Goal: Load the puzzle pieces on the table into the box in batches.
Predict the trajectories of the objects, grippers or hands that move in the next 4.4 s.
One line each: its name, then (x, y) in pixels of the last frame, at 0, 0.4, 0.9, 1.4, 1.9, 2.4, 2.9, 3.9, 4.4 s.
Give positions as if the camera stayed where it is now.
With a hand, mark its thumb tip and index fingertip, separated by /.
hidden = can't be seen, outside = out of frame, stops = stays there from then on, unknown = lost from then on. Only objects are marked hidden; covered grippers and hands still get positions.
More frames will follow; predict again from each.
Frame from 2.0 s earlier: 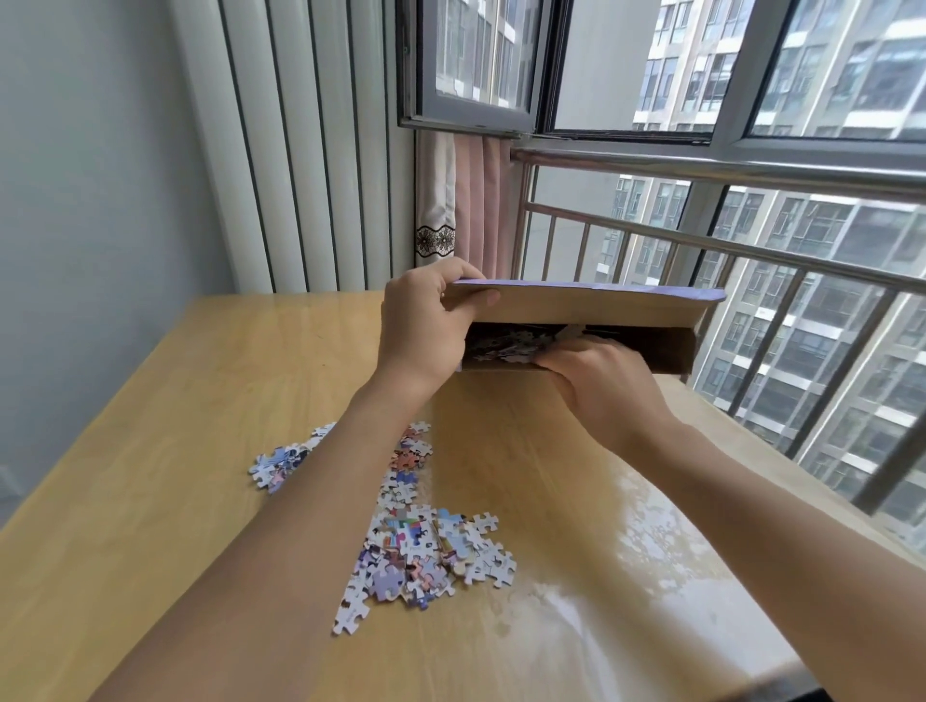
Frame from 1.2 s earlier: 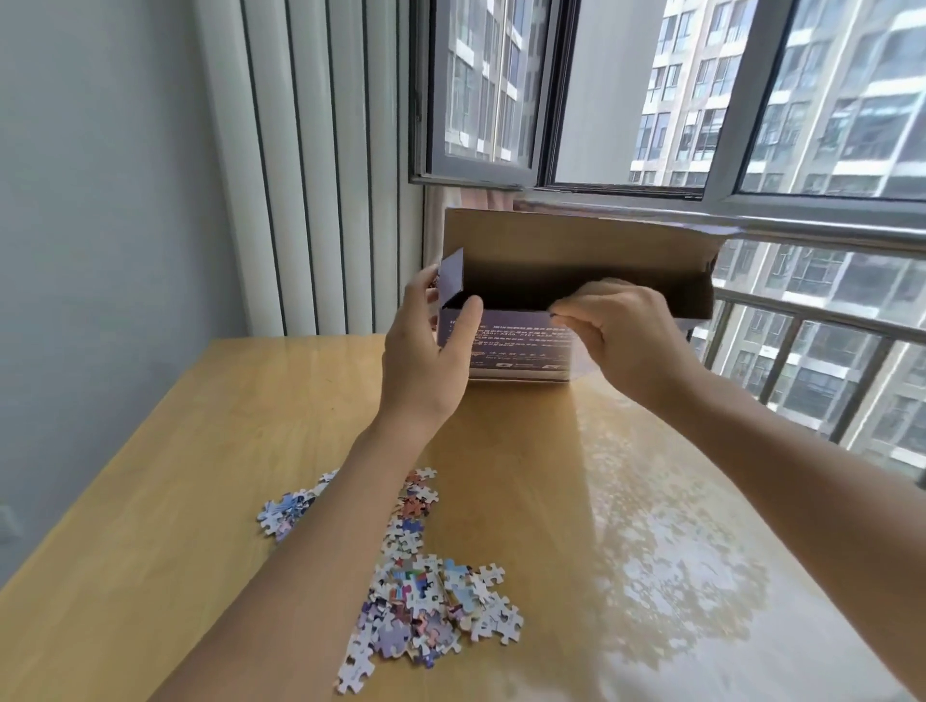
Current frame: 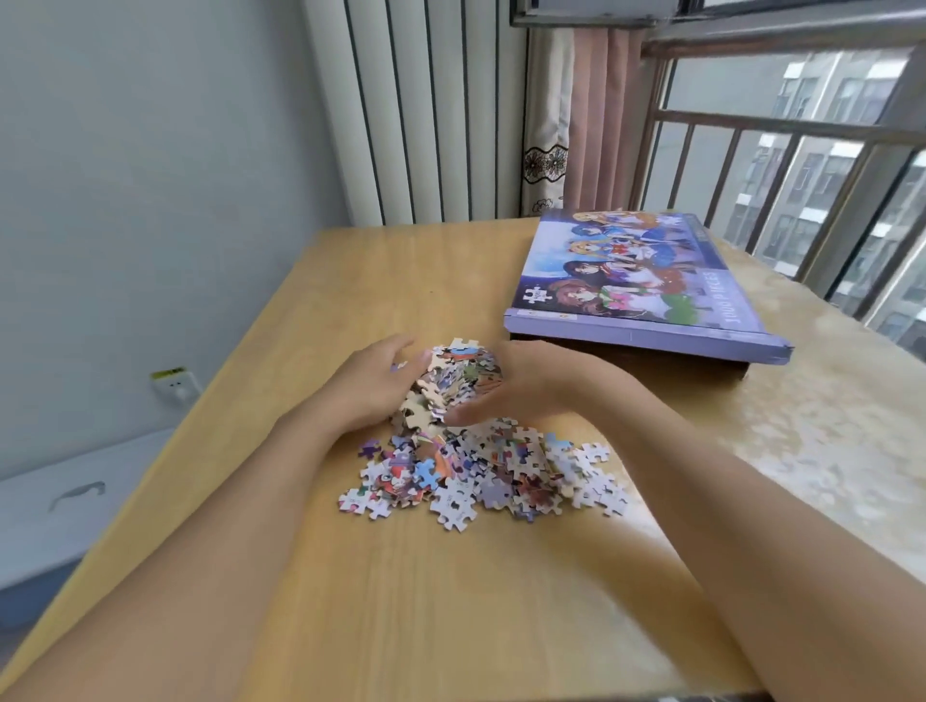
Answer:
purple cardboard puzzle box: (631, 287) (625, 284) (592, 289) (599, 293) (605, 289) (612, 292) (602, 275) (622, 261) (620, 263)
handful of puzzle pieces: hidden hidden hidden hidden (496, 393) (505, 394) (549, 350) (598, 305) hidden
left hand: (432, 350)/(418, 335) (454, 346)/(457, 329) (452, 348)/(480, 343) (444, 324)/(460, 319) (511, 343)/(512, 303) (507, 274)/(510, 281) (494, 241)/(491, 241) (502, 233)/(507, 222) (506, 226)/(510, 225)
right hand: (440, 418)/(493, 394) (522, 355)/(508, 315) (474, 381)/(461, 325) (466, 430)/(465, 352) (479, 432)/(467, 369) (474, 434)/(475, 392) (528, 321)/(526, 338) (633, 300)/(625, 291) (553, 313)/(533, 322)

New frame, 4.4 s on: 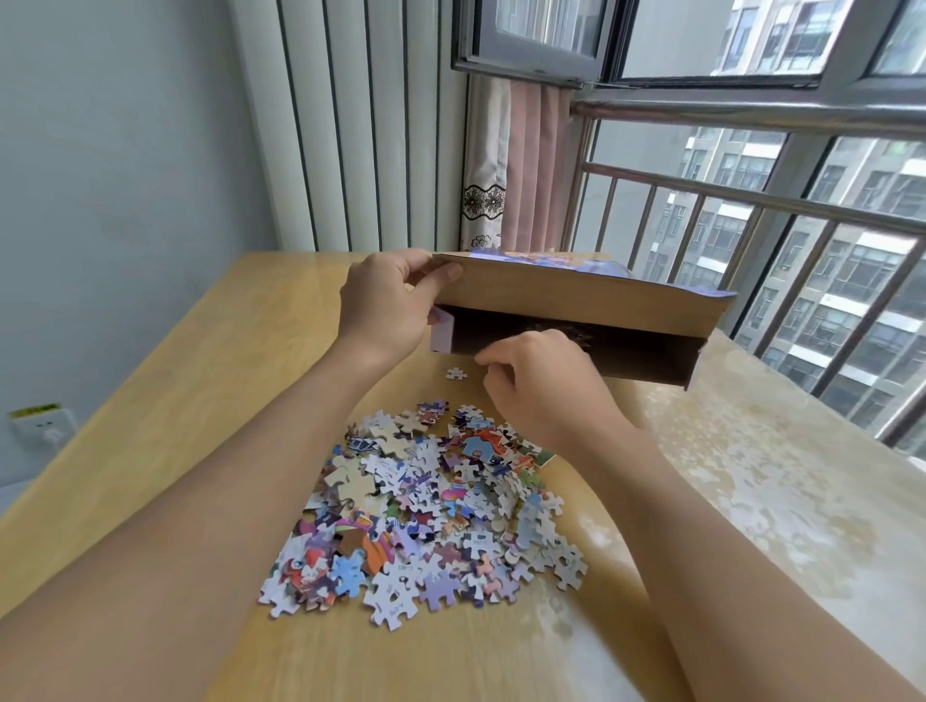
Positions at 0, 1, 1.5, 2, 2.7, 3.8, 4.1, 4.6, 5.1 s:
purple cardboard puzzle box: (567, 308) (541, 328) (535, 332) (538, 334) (548, 319) (543, 316) (553, 316) (530, 335) (533, 333)
handful of puzzle pieces: hidden hidden (494, 473) (483, 445) (511, 357) hidden hidden hidden hidden
handful of puzzle pieces: hidden hidden hidden hidden hidden hidden hidden (486, 490) (476, 466)
left hand: (451, 264)/(454, 262) (438, 295)/(441, 297) (430, 302)/(434, 305) (431, 301)/(433, 304) (432, 271)/(434, 274) (426, 266)/(426, 260) (439, 276)/(441, 275) (421, 294)/(421, 294) (420, 288)/(422, 286)
right hand: (500, 356)/(478, 365) (427, 455)/(412, 413) (495, 564)/(452, 421) (481, 472)/(468, 448) (516, 344)/(509, 339) (485, 395)/(506, 337) (488, 372)/(470, 368) (473, 575)/(461, 453) (468, 502)/(477, 478)

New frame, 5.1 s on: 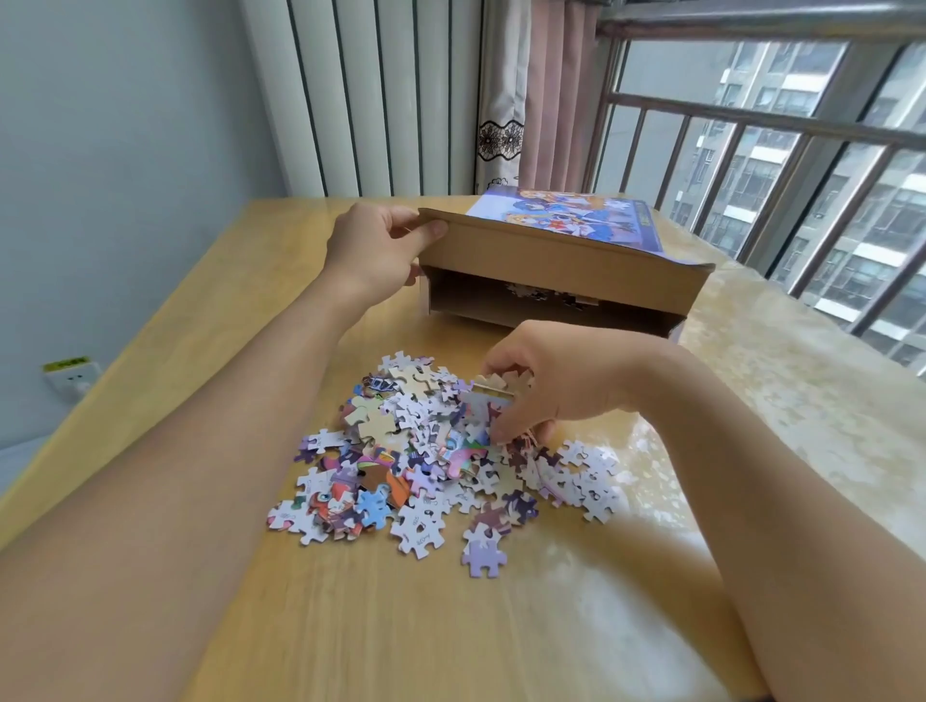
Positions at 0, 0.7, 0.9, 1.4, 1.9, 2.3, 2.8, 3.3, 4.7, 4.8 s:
purple cardboard puzzle box: (560, 265) (573, 244) (577, 244) (579, 244) (588, 247) (569, 250) (562, 258) (559, 267) (563, 256) (563, 249)
handful of puzzle pieces: (499, 402) (536, 297) (540, 289) (525, 283) hidden hidden hidden hidden hidden hidden
handful of puzzle pieces: hidden hidden hidden hidden hidden hidden hidden (432, 405) (504, 326) (524, 311)
light blue puzzle piece: hidden hidden hidden hidden hidden hidden hidden hidden (448, 334) (482, 346)
left hand: (437, 220)/(439, 219) (451, 210)/(454, 210) (451, 202)/(454, 199) (452, 196)/(453, 189) (471, 206)/(472, 204) (448, 197)/(449, 203) (442, 217)/(443, 209) (442, 228)/(444, 231) (440, 213)/(444, 210) (440, 205)/(442, 198)
right hand: (492, 437)/(500, 415) (562, 272)/(543, 260) (558, 303)/(559, 266) (548, 286)/(536, 272) (478, 334)/(486, 276) (511, 354)/(511, 333) (509, 334)/(521, 353) (404, 461)/(384, 339) (478, 314)/(473, 315) (505, 294)/(500, 297)

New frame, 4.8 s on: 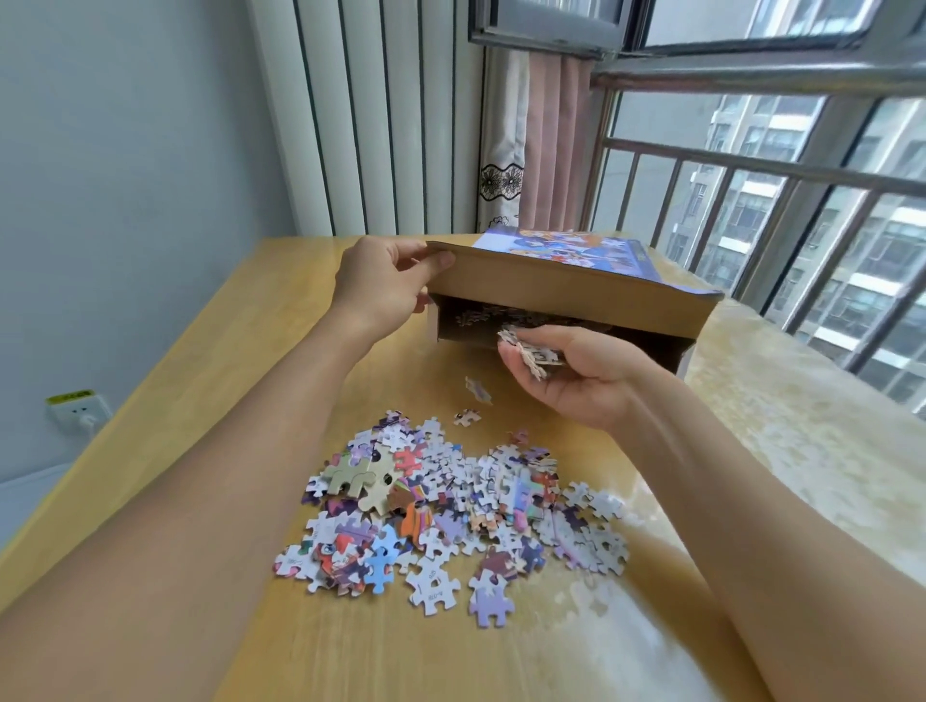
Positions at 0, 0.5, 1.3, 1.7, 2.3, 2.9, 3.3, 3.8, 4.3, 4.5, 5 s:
purple cardboard puzzle box: (567, 292) (581, 285) (575, 272) (566, 275) (567, 293) (561, 318) (547, 320) (554, 321) (554, 316) (557, 304) (573, 284)
handful of puzzle pieces: (530, 352) (565, 327) (557, 317) hidden hidden hidden hidden hidden hidden hidden hidden
handful of puzzle pieces: hidden hidden hidden hidden hidden hidden (402, 470) (433, 468) (450, 452) (469, 422) (550, 341)
left hand: (448, 251)/(450, 245) (465, 245)/(466, 240) (451, 224)/(450, 220) (441, 220)/(436, 217) (446, 245)/(443, 240) (444, 287)/(441, 292) (427, 284)/(429, 292) (436, 286)/(438, 289) (437, 280)/(441, 281) (437, 262)/(439, 261) (454, 239)/(454, 237)
right hand: (511, 335)/(506, 337) (603, 298)/(595, 266) (588, 295)/(581, 313) (515, 358)/(527, 324) (495, 400)/(506, 401) (409, 482)/(388, 396) (380, 513)/(358, 462) (423, 525)/(408, 419) (438, 498)/(427, 453) (453, 442)/(449, 421) (536, 315)/(524, 321)

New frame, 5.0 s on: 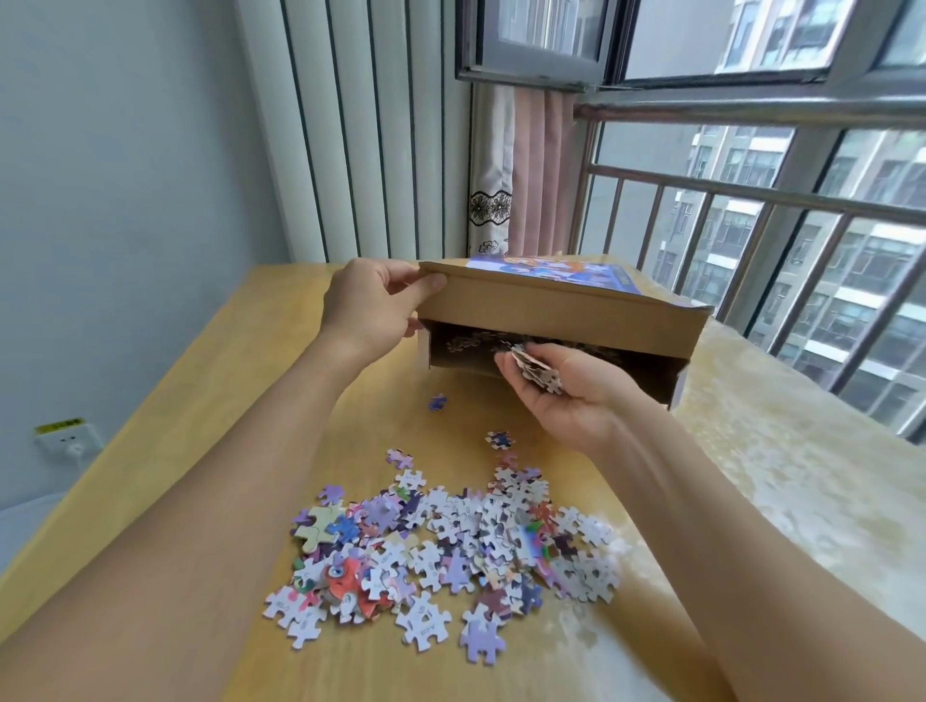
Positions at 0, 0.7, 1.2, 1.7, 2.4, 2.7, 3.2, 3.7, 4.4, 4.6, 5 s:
purple cardboard puzzle box: (556, 314) (564, 307) (562, 309) (554, 313) (554, 323) (547, 331) (551, 347) (552, 340) (547, 312) (550, 309) (548, 302)
handful of puzzle pieces: (535, 369) (560, 339) (532, 343) hidden hidden hidden hidden hidden hidden hidden hidden
handful of puzzle pieces: hidden hidden hidden hidden hidden hidden (505, 506) (507, 506) (537, 376) (548, 357) (559, 336)
blue and white puzzle piece: (499, 440) (499, 440) (499, 440) (499, 440) (503, 438) (504, 437) (480, 475) hidden hidden hidden hidden
left hand: (441, 272)/(441, 271) (446, 261)/(441, 262) (444, 262)/(442, 266) (434, 270)/(430, 264) (438, 291)/(438, 294) (440, 318)/(438, 325) (444, 335)/(445, 342) (440, 315)/(444, 317) (430, 264)/(430, 270) (432, 263)/(430, 270) (431, 254)/(429, 260)
right hand: (521, 343)/(510, 350) (595, 334)/(597, 310) (561, 348)/(553, 344) (497, 364)/(512, 340) (429, 443)/(413, 442) (502, 454)/(497, 423) (480, 489)/(471, 443) (489, 577)/(469, 500) (517, 356)/(516, 364) (539, 330)/(528, 331) (599, 326)/(571, 308)

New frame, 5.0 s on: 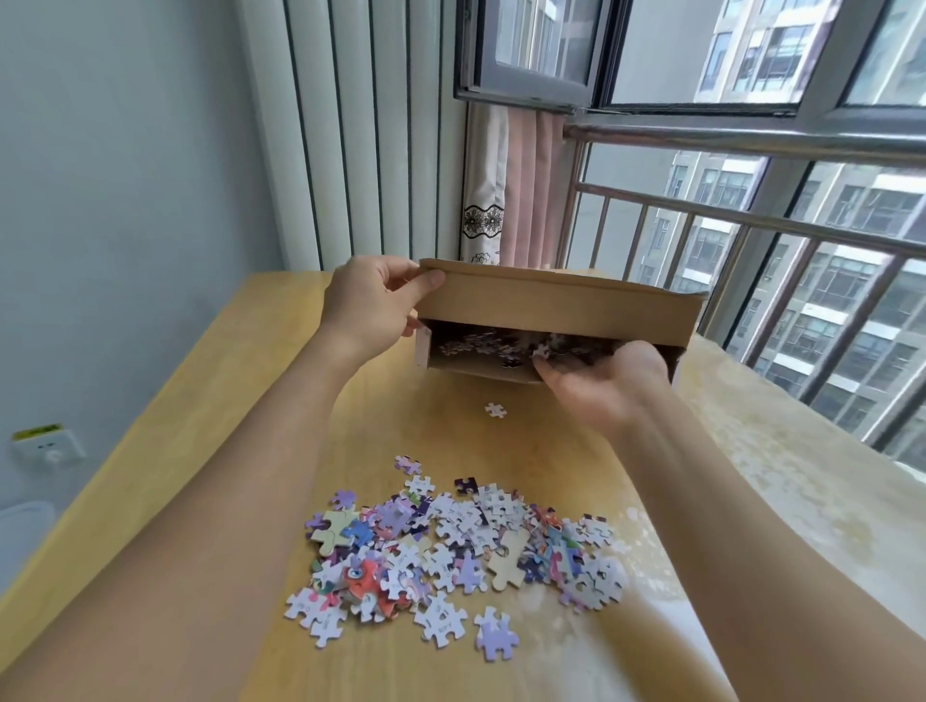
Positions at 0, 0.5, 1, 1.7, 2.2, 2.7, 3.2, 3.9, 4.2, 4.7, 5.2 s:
purple cardboard puzzle box: (550, 318) (550, 318) (547, 318) (542, 324) (541, 350) (539, 357) (537, 359) (550, 340) (550, 329) (558, 329) (550, 290)
handful of puzzle pieces: hidden hidden hidden hidden hidden (523, 542) (506, 522) (531, 403) (530, 380) (535, 363) (531, 329)
left hand: (440, 272)/(437, 277) (438, 271)/(435, 270) (436, 270)/(433, 272) (428, 272)/(426, 273) (430, 314)/(427, 324) (429, 343)/(435, 347) (430, 337)/(432, 341) (441, 308)/(438, 317) (443, 296)/(441, 307) (447, 286)/(441, 294) (430, 249)/(428, 262)
right hand: (596, 342)/(569, 324) (571, 370)/(553, 351) (470, 382)/(480, 346) (491, 427)/(485, 416) (477, 487)/(469, 475) (537, 592)/(467, 481) (501, 557)/(494, 517) (518, 413)/(521, 414) (526, 374)/(523, 375) (559, 365)/(570, 339) (559, 346)/(554, 307)

